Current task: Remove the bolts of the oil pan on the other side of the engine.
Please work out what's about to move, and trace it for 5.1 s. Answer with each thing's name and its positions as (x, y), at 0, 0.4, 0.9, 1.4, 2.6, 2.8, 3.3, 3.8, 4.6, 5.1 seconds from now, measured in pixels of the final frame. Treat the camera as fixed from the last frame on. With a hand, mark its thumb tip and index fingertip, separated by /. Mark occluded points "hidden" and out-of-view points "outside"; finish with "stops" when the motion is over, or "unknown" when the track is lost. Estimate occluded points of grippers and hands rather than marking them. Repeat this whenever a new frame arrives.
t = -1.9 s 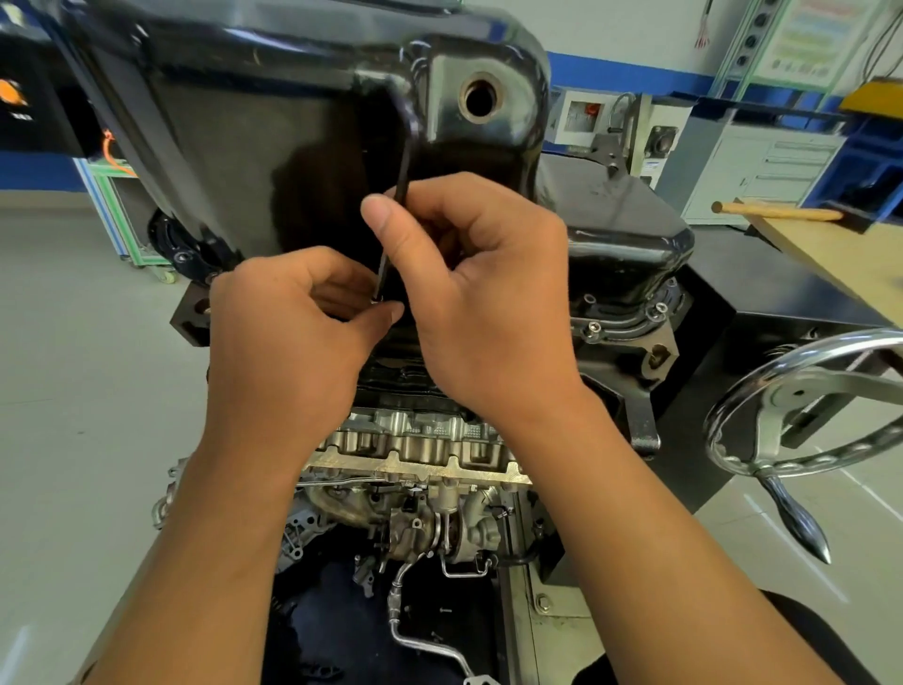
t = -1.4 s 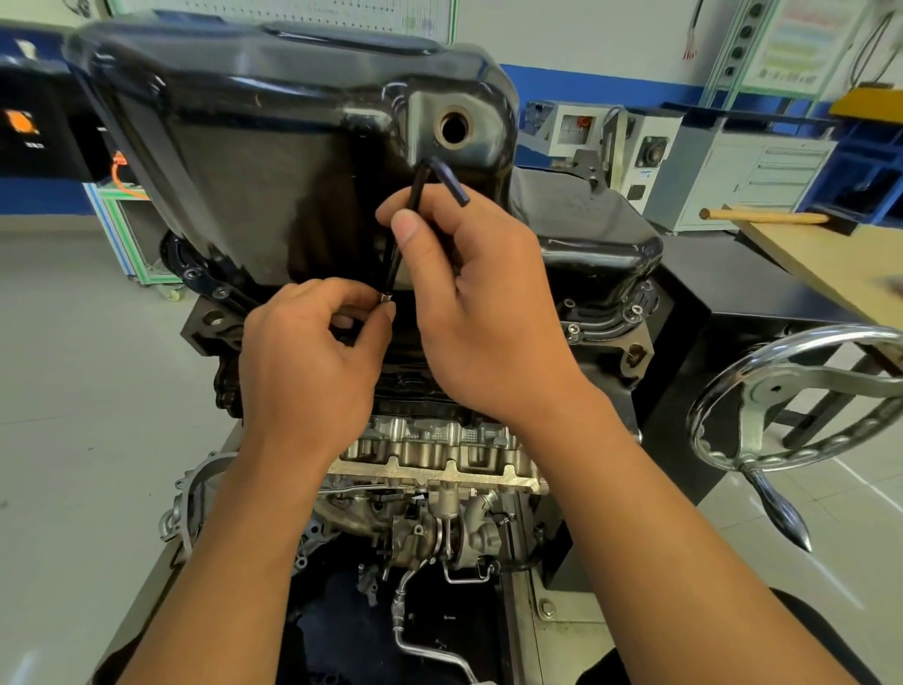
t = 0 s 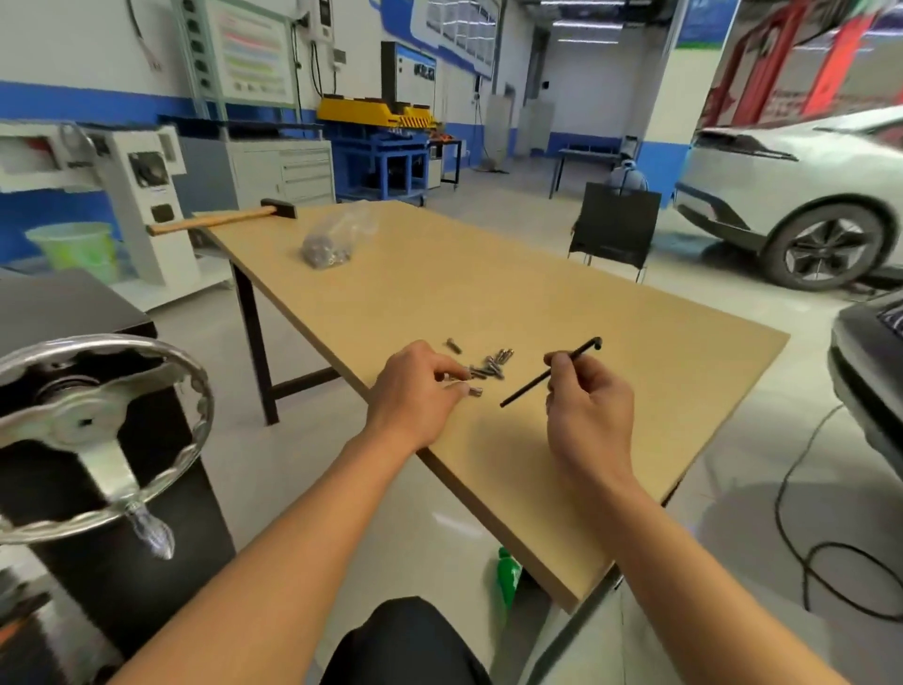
black L-shaped hex key: (550, 373) (300, 333) hidden hidden hidden hidden hidden hidden hidden hidden
left hand: (467, 378)/(467, 370) (263, 377)/(278, 338) unknown
right hand: (559, 352)/(540, 376) (291, 332)/(271, 360) unknown

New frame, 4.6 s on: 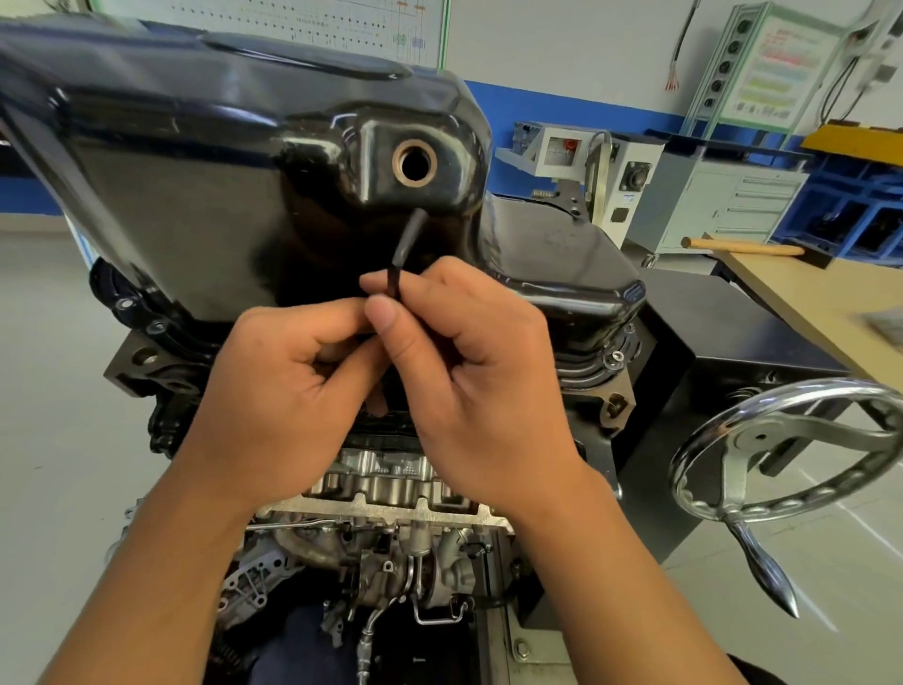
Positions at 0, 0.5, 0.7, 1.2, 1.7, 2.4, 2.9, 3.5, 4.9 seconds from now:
black L-shaped hex key: (394, 282) (405, 274) (398, 276) (399, 260) (394, 254) (409, 256) (400, 251) (398, 247) (415, 244)
left hand: (405, 314)/(420, 350) (412, 314)/(425, 336) (414, 304)/(429, 316) (400, 296)/(424, 285) (402, 299)/(424, 313) (422, 287)/(408, 298) (419, 281)/(408, 307) (401, 292)/(423, 302) (404, 287)/(415, 293)
right hand: (386, 301)/(371, 291) (393, 295)/(375, 302) (390, 295)/(370, 288) (403, 282)/(391, 277) (400, 275)/(382, 283) (383, 273)/(394, 273) (387, 269)/(394, 283) (396, 265)/(384, 286) (395, 265)/(393, 266)

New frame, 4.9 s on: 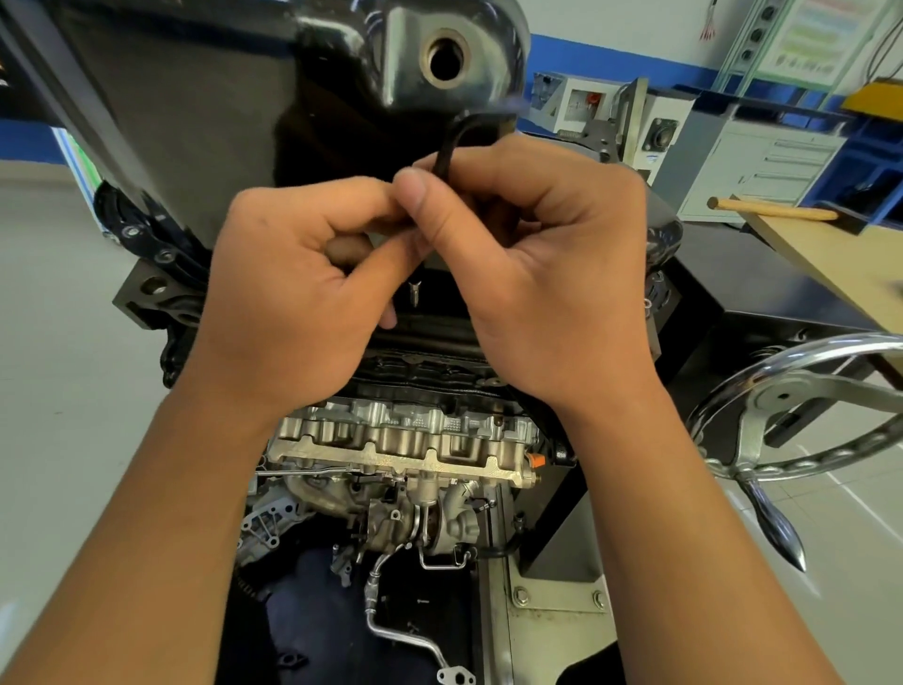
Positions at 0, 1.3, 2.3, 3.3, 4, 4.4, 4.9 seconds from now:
black L-shaped hex key: (443, 162) (438, 162) (756, 59) outside (732, 199) (561, 198) (562, 200)
small silver bolt: (415, 292) (415, 299) hidden outside hidden hidden hidden
left hand: (429, 212)/(440, 220) (447, 198)/(429, 204) (551, 272)/(562, 267) outside (595, 236)/(645, 206) (473, 245)/(524, 205) (546, 259)/(570, 235)
right hand: (421, 184)/(418, 187) (424, 190)/(420, 190) (744, 37)/(685, 135) unknown

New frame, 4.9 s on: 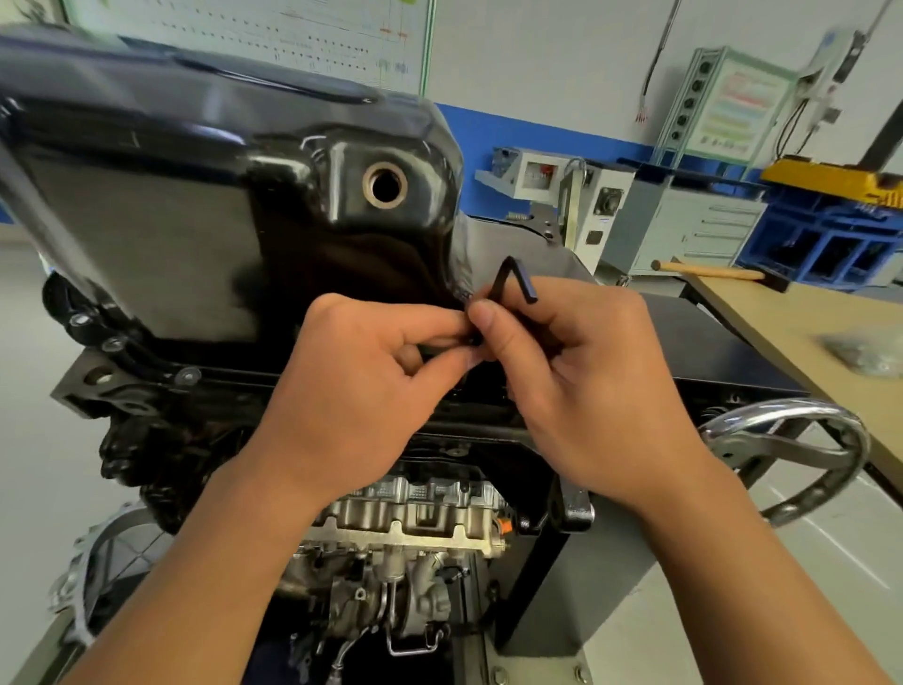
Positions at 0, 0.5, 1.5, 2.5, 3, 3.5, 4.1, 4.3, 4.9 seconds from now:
black L-shaped hex key: (495, 294) (482, 302) (473, 294) (496, 308) (479, 302) (466, 302) (485, 311) (498, 309) (487, 291)
left hand: (484, 346)/(504, 326) (480, 342)/(478, 331) (475, 333)/(490, 317) (489, 334)/(480, 324) (491, 337)/(484, 341) (469, 330)/(489, 331) (489, 334)/(492, 329) (489, 343)/(509, 346) (483, 335)/(515, 332)
right hand: (478, 306)/(490, 354) (548, 247)/(481, 299) (457, 314)/(459, 324) (460, 319)/(463, 314) (461, 318)/(461, 311) (456, 322)/(457, 325) (465, 320)/(468, 330) (478, 313)/(465, 329) (484, 310)/(467, 324)

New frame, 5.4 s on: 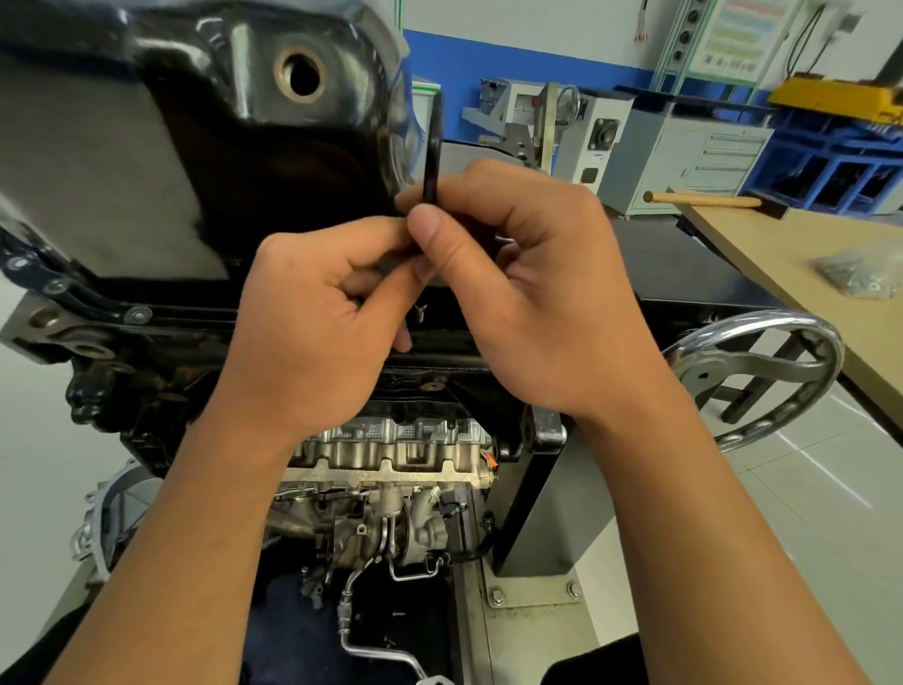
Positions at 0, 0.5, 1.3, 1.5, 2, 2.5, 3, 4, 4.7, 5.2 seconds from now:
black L-shaped hex key: (430, 191) (429, 188) (433, 178) (427, 179) (429, 176) (446, 187) (452, 194) (447, 192) outside outside
small silver bolt: (420, 314) (420, 312) (419, 314) (420, 315) hidden hidden hidden (403, 311) outside outside
left hand: (435, 240)/(456, 247) (438, 227)/(444, 229) (436, 228)/(421, 206) (428, 231)/(435, 190) (438, 232)/(454, 232) (444, 244)/(465, 266) (456, 283)/(435, 279) (436, 301)/(429, 304) outside outside
right hand: (429, 217)/(415, 235) (432, 207)/(418, 228) (431, 191)/(429, 217) (439, 198)/(424, 221) (431, 197)/(428, 225) (429, 201)/(422, 232) (459, 195)/(432, 213) (445, 193)/(439, 153) outside outside

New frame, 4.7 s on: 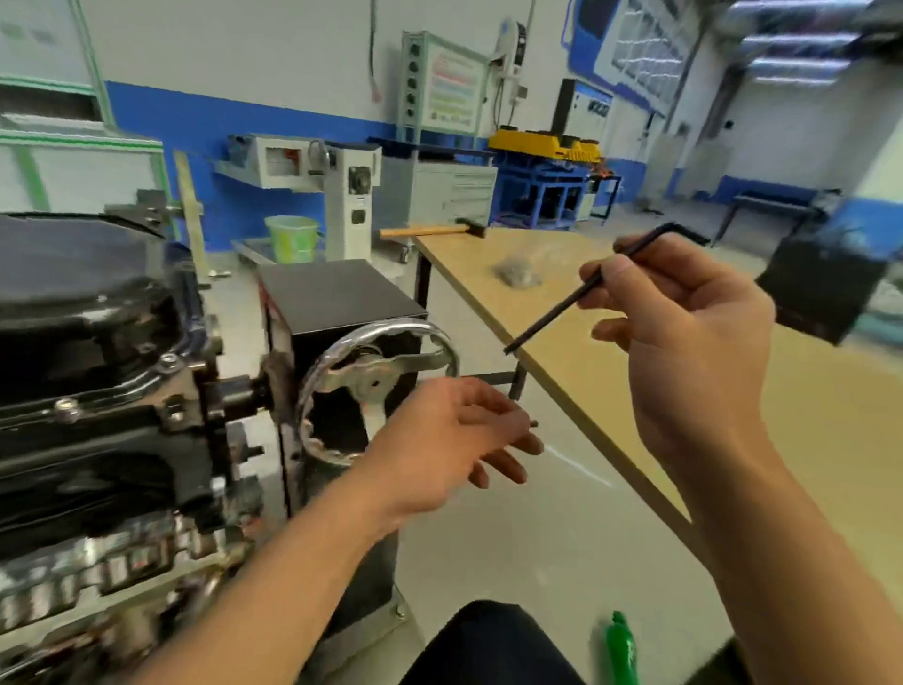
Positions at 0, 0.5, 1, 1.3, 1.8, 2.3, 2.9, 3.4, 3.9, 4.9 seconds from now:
black L-shaped hex key: (590, 285) (869, 438) (710, 395) (325, 247) (11, 290) (46, 278) (36, 300) (28, 293) (46, 297) (39, 300)
small silver bolt: (532, 424) (711, 455) hidden hidden hidden hidden hidden hidden hidden hidden
left hand: (521, 415)/(525, 421) (716, 459)/(716, 443) (688, 404)/(712, 390) (345, 317)/(364, 302) (42, 356)/(46, 333) (70, 344)/(65, 309) (70, 344)/(51, 323) (55, 340)/(50, 321) (57, 351)/(46, 328) (70, 338)/(48, 345)
right hand: (605, 256)/(602, 244) (881, 413)/outside (704, 373)/(715, 369) (310, 268)/(297, 262) outside/(31, 329) (36, 286)/(57, 310) (33, 259)/outside (2, 309)/(17, 316) (2, 319)/(12, 318) (11, 320)/(28, 326)

